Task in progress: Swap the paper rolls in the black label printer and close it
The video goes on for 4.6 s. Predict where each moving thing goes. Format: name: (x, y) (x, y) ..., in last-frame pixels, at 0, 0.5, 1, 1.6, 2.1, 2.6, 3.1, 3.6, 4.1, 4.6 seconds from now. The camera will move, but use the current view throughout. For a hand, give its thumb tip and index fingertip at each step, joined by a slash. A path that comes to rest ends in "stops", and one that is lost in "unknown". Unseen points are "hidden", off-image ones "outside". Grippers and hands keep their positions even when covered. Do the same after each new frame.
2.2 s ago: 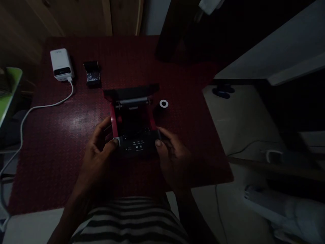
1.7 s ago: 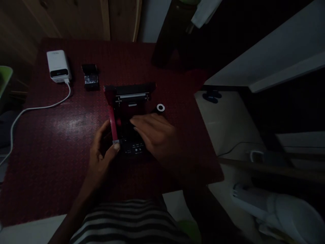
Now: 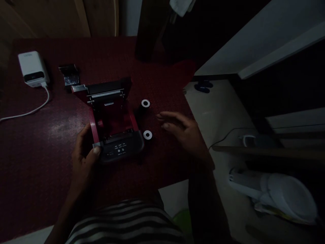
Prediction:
black roll with white core: (144, 106) (153, 104) (116, 124) (117, 125) (110, 127) (114, 127) stops
left hand: (100, 142)/(96, 124) (99, 143)/(93, 123) (100, 144)/(94, 125) (101, 144)/(94, 124) (99, 145)/(94, 125) (74, 86)/(86, 98) (102, 131)/(97, 116) (96, 137)/(94, 121) (101, 140)/(94, 122) (100, 140)/(94, 122)
right hand: (159, 124)/(157, 114) (147, 113)/(150, 104) (118, 128)/(108, 126) (119, 120)/(113, 126) (116, 139)/(105, 147) (125, 138)/(115, 144) (123, 144)/(114, 135) (131, 143)/(124, 127) (133, 141)/(137, 125) (132, 141)/(137, 126)

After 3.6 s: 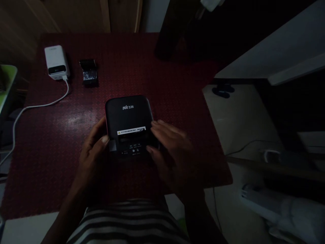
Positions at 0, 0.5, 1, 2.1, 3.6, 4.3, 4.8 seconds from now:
black roll with white core: (162, 140) (162, 140) (162, 140) (162, 140) (162, 140) (145, 123) (130, 122)
black roll with white core: (130, 126) (130, 126) (130, 126) (127, 121) (162, 109) stops
left hand: (111, 134)/(109, 117) (117, 137)/(110, 118) (114, 138)/(110, 118) (116, 142)/(109, 119) stops
right hand: (149, 144)/(143, 128) (148, 142)/(153, 126) (148, 142)/(153, 126) (128, 119)/(120, 120) (168, 143)/(167, 131) (150, 128)/(136, 122) (128, 118)/(124, 123)

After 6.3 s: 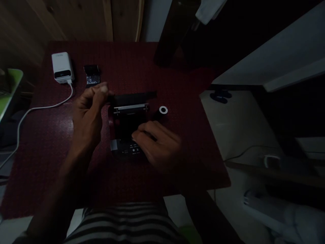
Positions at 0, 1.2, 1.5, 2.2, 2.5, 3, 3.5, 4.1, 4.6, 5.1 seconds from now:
black roll with white core: (129, 127) (129, 127) (129, 127) (129, 127) (129, 127) (129, 124) (182, 125) (161, 135) stops
black roll with white core: (161, 112) (161, 112) (161, 112) (161, 112) (161, 112) (161, 112) (161, 112) (161, 112) (164, 111) (129, 125)
left hand: (106, 83)/(110, 97) (117, 139)/(112, 119) (115, 139)/(111, 119) (114, 140)/(110, 120) (111, 138)/(110, 122) stops
right hand: (139, 132)/(131, 140) (154, 144)/(158, 128) (145, 153)/(152, 134) (145, 150)/(150, 135) (156, 132)/(148, 125) (128, 120)/(121, 125) (174, 132)/(173, 118) (166, 144)/(165, 126) (161, 116)/(162, 109) (133, 124)/(124, 124)

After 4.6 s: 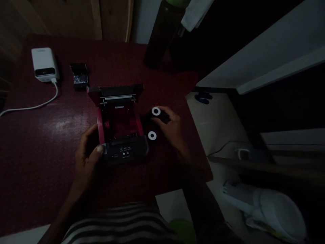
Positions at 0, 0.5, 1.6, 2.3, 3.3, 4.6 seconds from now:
black roll with white core: (154, 113) (120, 127) (119, 128) hidden hidden (119, 125)
left hand: (102, 142)/(100, 124) (102, 143)/(101, 125) (91, 134)/(94, 120) (107, 133)/(101, 118) (107, 141)/(102, 124) (103, 142)/(101, 124)
right hand: (152, 118)/(152, 110) (124, 126)/(115, 126) (124, 142)/(114, 144) (129, 145)/(119, 148) (139, 154)/(148, 134) (118, 118)/(111, 122)

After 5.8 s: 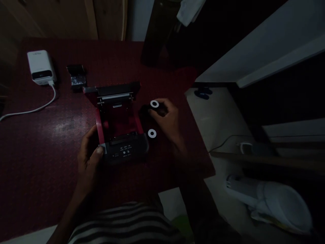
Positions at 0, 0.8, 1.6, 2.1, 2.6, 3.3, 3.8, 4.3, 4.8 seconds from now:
black roll with white core: (151, 135) (151, 133) (114, 124) (114, 126) (115, 125) hidden hidden hidden hidden
left hand: (102, 142)/(100, 125) (102, 143)/(99, 125) (101, 144)/(98, 125) (101, 144)/(99, 125) (83, 126)/(87, 111) (107, 131)/(96, 111) (108, 133)/(100, 115) (106, 145)/(101, 123) (106, 144)/(100, 122)
right hand: (149, 110)/(151, 104) (149, 139)/(149, 130) (120, 122)/(116, 126) (121, 128)/(108, 133) (124, 129)/(121, 139) (130, 143)/(123, 148) (130, 146)/(121, 143) (144, 146)/(143, 134) (145, 145)/(140, 135)

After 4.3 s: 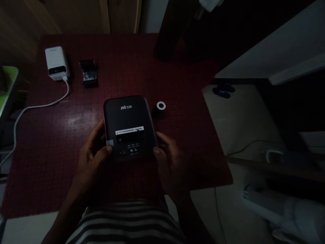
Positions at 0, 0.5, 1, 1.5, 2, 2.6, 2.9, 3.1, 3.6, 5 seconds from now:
black roll with white core: hidden hidden (128, 122) (127, 121) (135, 130) (161, 133) (161, 135) (161, 135) (161, 135) hidden
black roll with white core: (159, 108) (159, 108) (159, 108) (159, 108) (159, 108) (159, 108) (159, 108) (159, 108) (202, 104) (127, 123)
right hand: (153, 145)/(152, 133) (153, 144)/(149, 133) (152, 133)/(144, 124) (125, 117)/(118, 121) (138, 128)/(127, 124) (158, 139)/(156, 129) (171, 141)/(171, 123) (168, 117)/(166, 105) (186, 114)/(186, 98) (132, 125)/(115, 126)

